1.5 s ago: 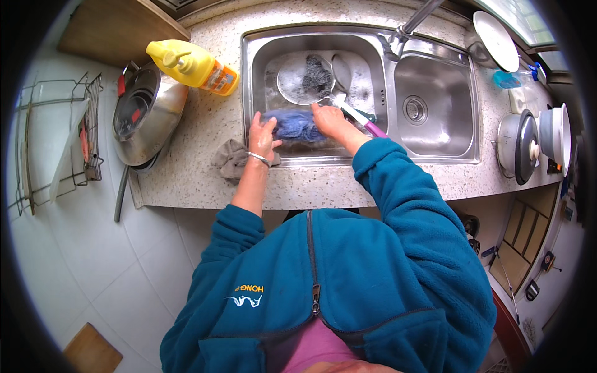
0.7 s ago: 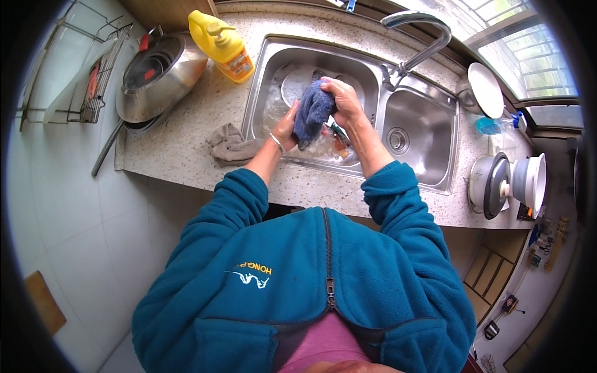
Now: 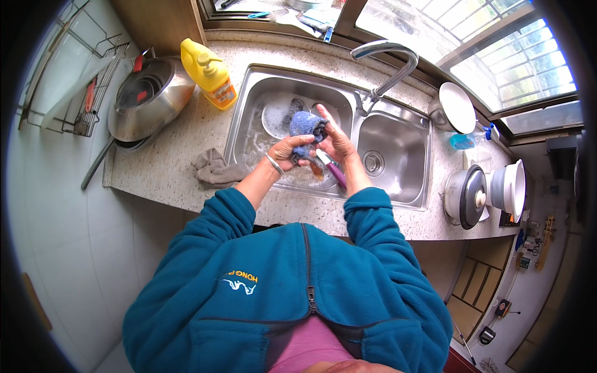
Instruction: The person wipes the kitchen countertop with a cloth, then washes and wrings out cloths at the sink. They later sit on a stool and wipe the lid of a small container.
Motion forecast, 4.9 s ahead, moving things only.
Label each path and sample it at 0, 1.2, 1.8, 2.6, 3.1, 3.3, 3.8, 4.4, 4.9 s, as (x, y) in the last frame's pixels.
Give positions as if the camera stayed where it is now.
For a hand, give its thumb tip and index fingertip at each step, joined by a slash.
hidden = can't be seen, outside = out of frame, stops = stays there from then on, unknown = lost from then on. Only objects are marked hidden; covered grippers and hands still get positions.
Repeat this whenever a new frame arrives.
blue cloth: (306, 129) (318, 121) (293, 136) (345, 122) (329, 111) (311, 117) (317, 122) (324, 129) (320, 158)
left hand: (309, 138)/(317, 135) (297, 112)/(316, 127) (307, 121)/(297, 126) (335, 123)/(363, 151) (337, 128)/(328, 129) (326, 125)/(319, 130) (314, 120)/(315, 122) (308, 129)/(310, 106) (300, 109)/(308, 113)
right hand: (328, 124)/(318, 108) (334, 103)/(312, 73) (287, 100)/(283, 101) (372, 103)/(314, 55) (316, 75)/(312, 88) (301, 84)/(301, 94) (293, 93)/(296, 93) (336, 116)/(331, 108) (335, 160)/(323, 142)

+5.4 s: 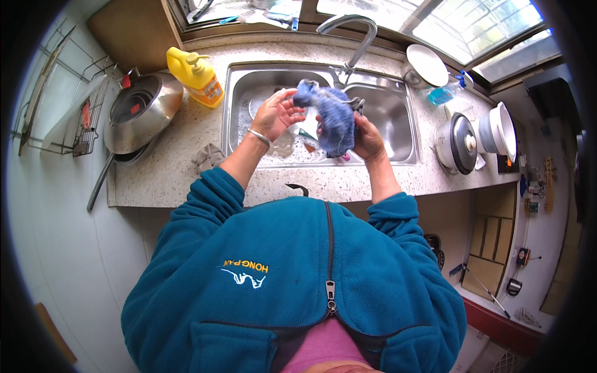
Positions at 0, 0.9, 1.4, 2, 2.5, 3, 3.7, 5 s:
blue cloth: (333, 117) (421, 174) stops
grey-beige cloth: (207, 157) (218, 165) (264, 137) (265, 161) (267, 151) (267, 160) (267, 148) (265, 153)
left hand: (283, 90)/(296, 91) (209, 165)/(201, 149) (256, 142)/(262, 133) (244, 135)/(245, 146) (255, 124)/(266, 128) (245, 127)/(247, 128) (249, 126)/(258, 135) (256, 126)/(261, 131)
right hand: (348, 116)/(335, 111) (418, 185)/(420, 179) (298, 135)/(290, 129) (271, 147)/(269, 146) (252, 134)/(252, 134) (273, 148)/(268, 139) (266, 142)/(265, 139) (252, 150)/(261, 147)

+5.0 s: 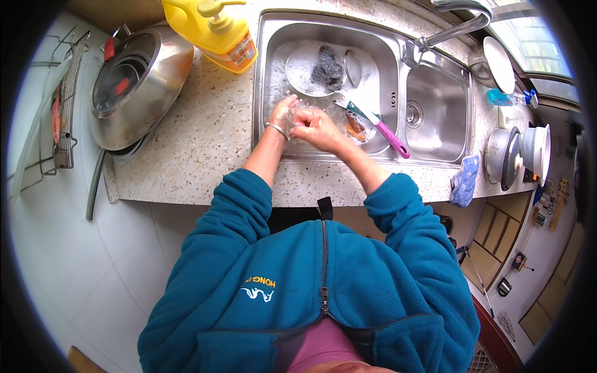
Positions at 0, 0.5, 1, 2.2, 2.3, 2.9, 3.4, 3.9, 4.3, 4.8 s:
grey-beige cloth: (297, 118) (312, 122) (296, 124) (302, 124) (297, 122) (312, 115) (299, 120) (320, 112) (335, 105) hidden
left hand: (294, 93)/(301, 100) (308, 106)/(308, 113) (281, 96)/(275, 106) (285, 98)/(279, 105) (285, 95)/(283, 102) (317, 85)/(319, 87) (290, 94)/(284, 90) (312, 97)/(329, 104) (345, 102)/(345, 92) (347, 108)/(346, 102)
right hand: (293, 132)/(305, 129) (320, 106)/(321, 106) (307, 127)/(309, 123) (313, 131)/(307, 117) (304, 125)/(302, 111) (306, 97)/(311, 101) (318, 140)/(312, 130) (334, 93)/(325, 93) (349, 123)/(345, 111) (349, 80)/(351, 78)

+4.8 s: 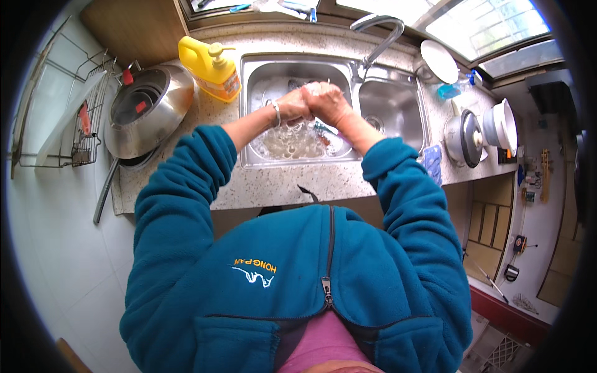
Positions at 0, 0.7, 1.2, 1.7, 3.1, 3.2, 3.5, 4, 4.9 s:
grey-beige cloth: hidden hidden (308, 116) (376, 155) (432, 276) (429, 276) (434, 284) (451, 282) (443, 244)
left hand: (308, 118)/(307, 114) (308, 100)/(309, 96) (296, 119)/(304, 113) (373, 155)/(372, 152) (431, 273)/(430, 270) (432, 269)/(431, 268) (436, 261)/(435, 260) (423, 219)/(421, 216) (421, 251)/(417, 246)
right hand: (307, 98)/(308, 96) (303, 119)/(306, 121) (308, 123)/(308, 119) (388, 146)/(386, 141) (434, 280)/(432, 277) (432, 281)/(429, 278) (439, 291)/(439, 288) (460, 289)/(458, 287) (442, 246)/(440, 243)

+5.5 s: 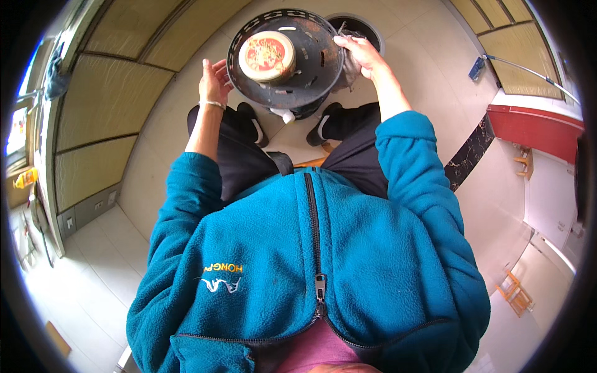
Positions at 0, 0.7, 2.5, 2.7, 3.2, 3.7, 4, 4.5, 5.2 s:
grey-beige cloth: (350, 65) (336, 109) (316, 104) (298, 127) (331, 63) (349, 80) (376, 55) (356, 31) (346, 37)
black tiered round storage rack: (286, 63) (274, 70) (248, 11) (250, 4) stops
round gold tin with red-patterned lid: (268, 57) (268, 57) (268, 57) (268, 57) (268, 57) outside outside (342, 69) (336, 82)
grey round trash bin: (354, 33) (354, 33) (339, 65) (325, 80) (320, 83) stops
left hand: (204, 61)/(227, 61) (253, 99)/(253, 101) (197, 37)/(200, 37) (188, 54)/(189, 54) (216, 11)/(191, 2) outside outside (344, 105)/(333, 34) (332, 110)/(339, 46)
right hand: (336, 40)/(332, 43) (331, 89)/(334, 91) (333, 88)/(330, 91) (308, 109)/(305, 116) (347, 65)/(340, 51) (360, 79)/(356, 68) (389, 59)/(385, 43) (362, 44)/(345, 43) (352, 50)/(332, 55)

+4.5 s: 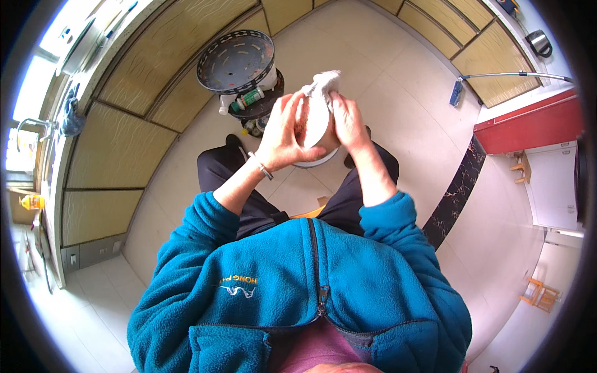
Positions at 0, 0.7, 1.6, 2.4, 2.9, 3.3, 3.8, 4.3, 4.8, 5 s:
grey-beige cloth: (323, 87) (317, 94) (339, 101) (316, 105) (289, 140) (316, 116) (256, 118) (306, 107) (283, 111) (284, 113)
round gold tin with red-patterned lid: (315, 123) (311, 134) (300, 120) (300, 141) (308, 176) (287, 143) (264, 130) (275, 126) (279, 129) (299, 142)
left hand: (321, 154)/(303, 93) (312, 160)/(308, 103) (297, 129)/(290, 106) (288, 130)/(295, 129) (298, 170)/(304, 123) (282, 154)/(258, 98) (282, 138)/(246, 97) (269, 126)/(254, 108) (272, 123)/(276, 111) (278, 132)/(287, 122)
right hand: (329, 97)/(316, 99) (322, 105)/(308, 112) (333, 112)/(323, 100) (318, 112)/(313, 111) (300, 132)/(286, 144) (323, 124)/(325, 134) (258, 141)/(258, 116) (315, 112)/(302, 109) (284, 130)/(280, 106) (287, 113)/(282, 110)

